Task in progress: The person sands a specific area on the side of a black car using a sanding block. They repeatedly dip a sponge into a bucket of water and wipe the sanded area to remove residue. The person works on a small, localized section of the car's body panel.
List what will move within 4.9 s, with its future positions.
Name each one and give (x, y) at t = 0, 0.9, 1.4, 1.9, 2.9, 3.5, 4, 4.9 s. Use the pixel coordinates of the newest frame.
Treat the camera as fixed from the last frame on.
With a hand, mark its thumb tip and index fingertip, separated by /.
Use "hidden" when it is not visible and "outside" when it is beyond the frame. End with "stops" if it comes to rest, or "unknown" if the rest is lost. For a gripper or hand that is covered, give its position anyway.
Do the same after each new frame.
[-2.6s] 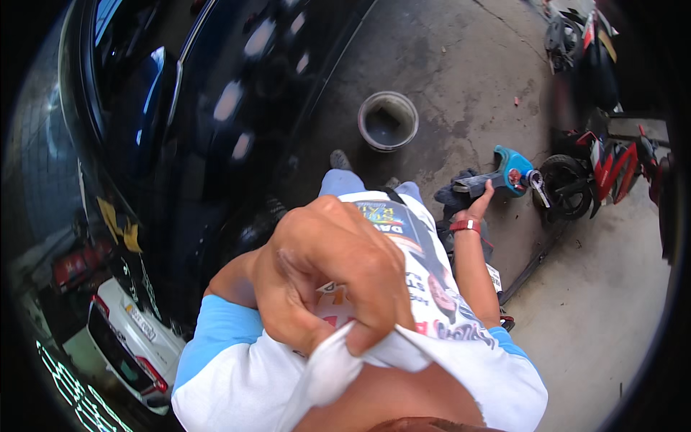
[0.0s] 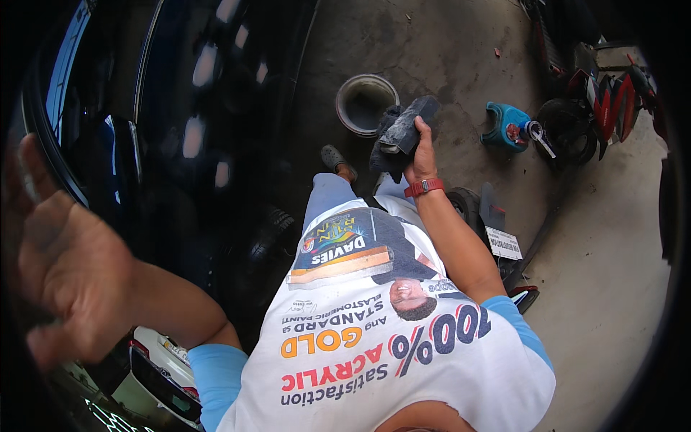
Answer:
dark gray wiping cloth: (389, 149) (321, 119) (371, 106) (370, 119) (343, 59) (176, 90) (193, 145) (211, 128)
sanding block with sandpaper: (409, 125) (387, 123) (383, 116) (381, 125) hidden (397, 66) (419, 75) (317, 160)
left hand: (55, 268)/(77, 95) (332, 110)/(330, 108) (367, 115)/(366, 100) (364, 124)/(365, 122) (341, 49)/(345, 40) (199, 98)/(189, 79) (201, 162)/(203, 148) (210, 133)/(211, 123)
right hand: (423, 117)/(404, 114) (380, 115)/(391, 124) (377, 118)/(389, 115) (374, 124)/(383, 125) (351, 67)/(344, 71) (395, 55)/(397, 63) (421, 64)/(421, 72) (310, 155)/(315, 152)

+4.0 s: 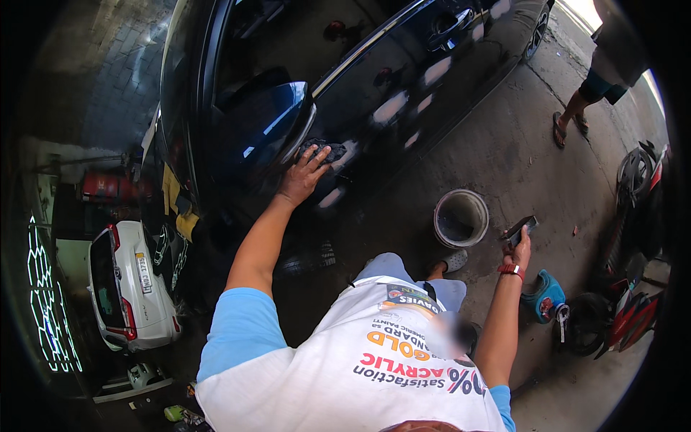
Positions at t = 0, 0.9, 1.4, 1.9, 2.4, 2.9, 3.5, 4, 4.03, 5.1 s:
dark gray wiping cloth: (322, 154) (349, 156) (349, 135) (287, 60) (308, 73) (209, 14) (209, 14) (198, 19) (198, 18) (208, 15)
sanding block with sandpaper: (518, 229) (412, 247) (423, 232) (367, 198) (358, 194) (355, 150) (357, 154) (330, 167) (336, 162) (364, 158)
left hand: (318, 174)/(329, 165) (345, 159)/(351, 152) (348, 147)/(370, 139) (269, 59)/(298, 49) (298, 74)/(317, 53) (222, 15)/outside (223, 16)/(215, 1) (215, 17)/(204, 2) (214, 17)/(204, 2) (223, 16)/(210, 1)
right hand: (526, 224)/(520, 227) (412, 241)/(413, 238) (420, 228)/(426, 225) (361, 199)/(376, 193) (352, 192)/(369, 190) (340, 154)/(362, 145) (344, 160)/(359, 152) (325, 168)/(339, 161) (328, 166)/(342, 159) (352, 162)/(366, 158)

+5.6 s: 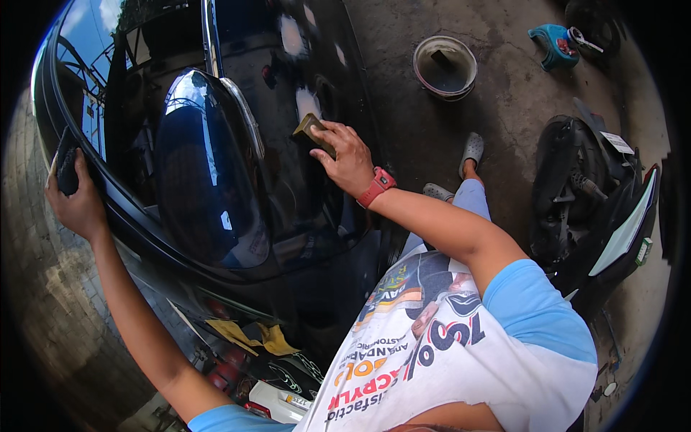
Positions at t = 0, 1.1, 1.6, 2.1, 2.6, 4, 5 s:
sanding block with sandpaper: (315, 135) (312, 88) (317, 98) (325, 134) (328, 125) (313, 97) (311, 132)
right hand: (316, 145)/(318, 124) (307, 99)/(311, 80) (317, 120)/(317, 97) (327, 144)/(326, 119) (332, 134)/(330, 111) (311, 112)/(313, 92) (311, 143)/(312, 122)

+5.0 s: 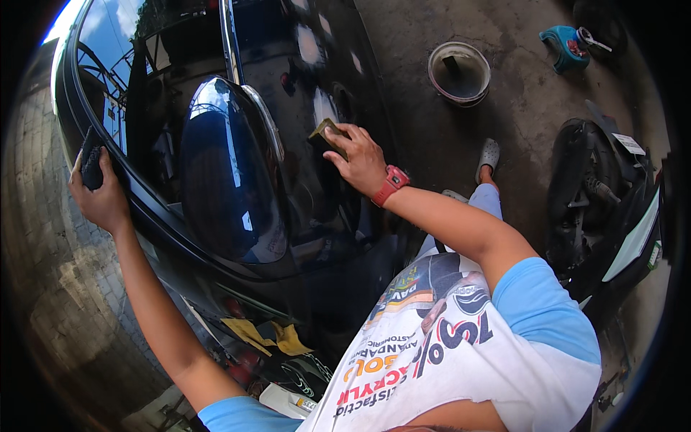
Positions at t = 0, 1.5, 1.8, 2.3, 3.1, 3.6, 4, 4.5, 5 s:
dark gray wiping cloth: (93, 168) (152, 146) (174, 123) (110, 172) (103, 170) (102, 175) (105, 176) (103, 172) (100, 172)
sanding block with sandpaper: (328, 138) (331, 133) (327, 112) (324, 103) (337, 97) (327, 137) (325, 129) (338, 143) (346, 122)
left hand: (102, 146)/(84, 153) (151, 152)/(150, 124) (179, 134)/(166, 124) (115, 168)/(97, 158) (107, 154)/(92, 154) (109, 157)/(93, 160) (111, 159)/(95, 160) (110, 157)/(94, 159) (109, 153)/(94, 156)
right hand: (329, 148)/(330, 128) (330, 147)/(335, 124) (325, 129)/(330, 109) (322, 120)/(327, 100) (331, 109)/(339, 95) (327, 146)/(327, 124) (327, 140)/(329, 118) (338, 152)/(337, 130) (345, 133)/(347, 114)

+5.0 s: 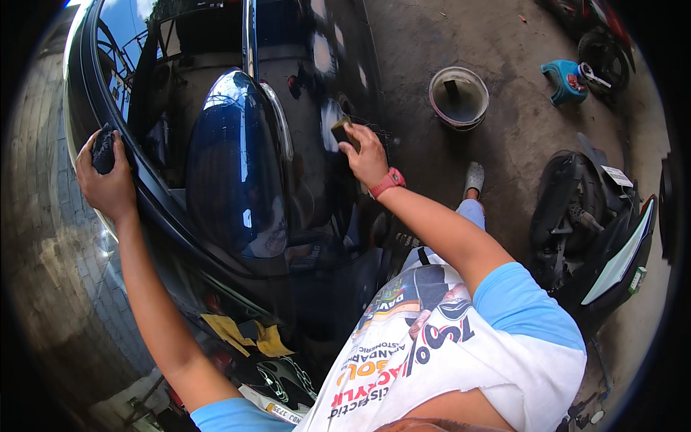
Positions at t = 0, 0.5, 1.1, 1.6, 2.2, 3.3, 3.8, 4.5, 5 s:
sanding block with sandpaper: (345, 134) (350, 116) (338, 156) (335, 134) (334, 119) (340, 111) (344, 120) (346, 119) (335, 108)
right hand: (343, 144)/(348, 127) (345, 129)/(351, 113) (335, 165)/(338, 144) (333, 146)/(338, 126) (330, 133)/(338, 117) (335, 126)/(342, 109) (341, 134)/(345, 116) (339, 136)/(346, 120) (329, 116)/(337, 101)

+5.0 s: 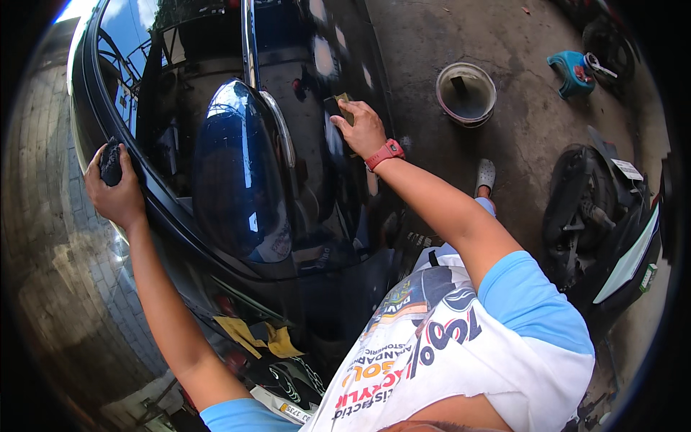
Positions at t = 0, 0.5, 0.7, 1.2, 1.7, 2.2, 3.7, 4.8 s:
dark gray wiping cloth: (110, 162) (111, 158) (110, 166) (110, 162) (111, 156) (110, 164) (110, 157) (422, 51)
sanding block with sandpaper: (339, 110) (340, 107) (330, 142) (334, 127) (347, 112) (347, 127) (388, 160) (558, 114)
left hand: (119, 145)/(105, 145) (121, 144)/(107, 145) (121, 147)/(107, 149) (121, 144)/(105, 146) (120, 141)/(105, 141) (119, 147)/(104, 148) (121, 144)/(104, 141) (432, 54)/(408, 48)
right hand: (334, 119)/(342, 103) (335, 127)/(341, 105) (330, 156)/(333, 129) (333, 150)/(336, 123) (346, 130)/(350, 108) (347, 146)/(347, 121) (398, 178)/(392, 152) (553, 110)/(559, 100)

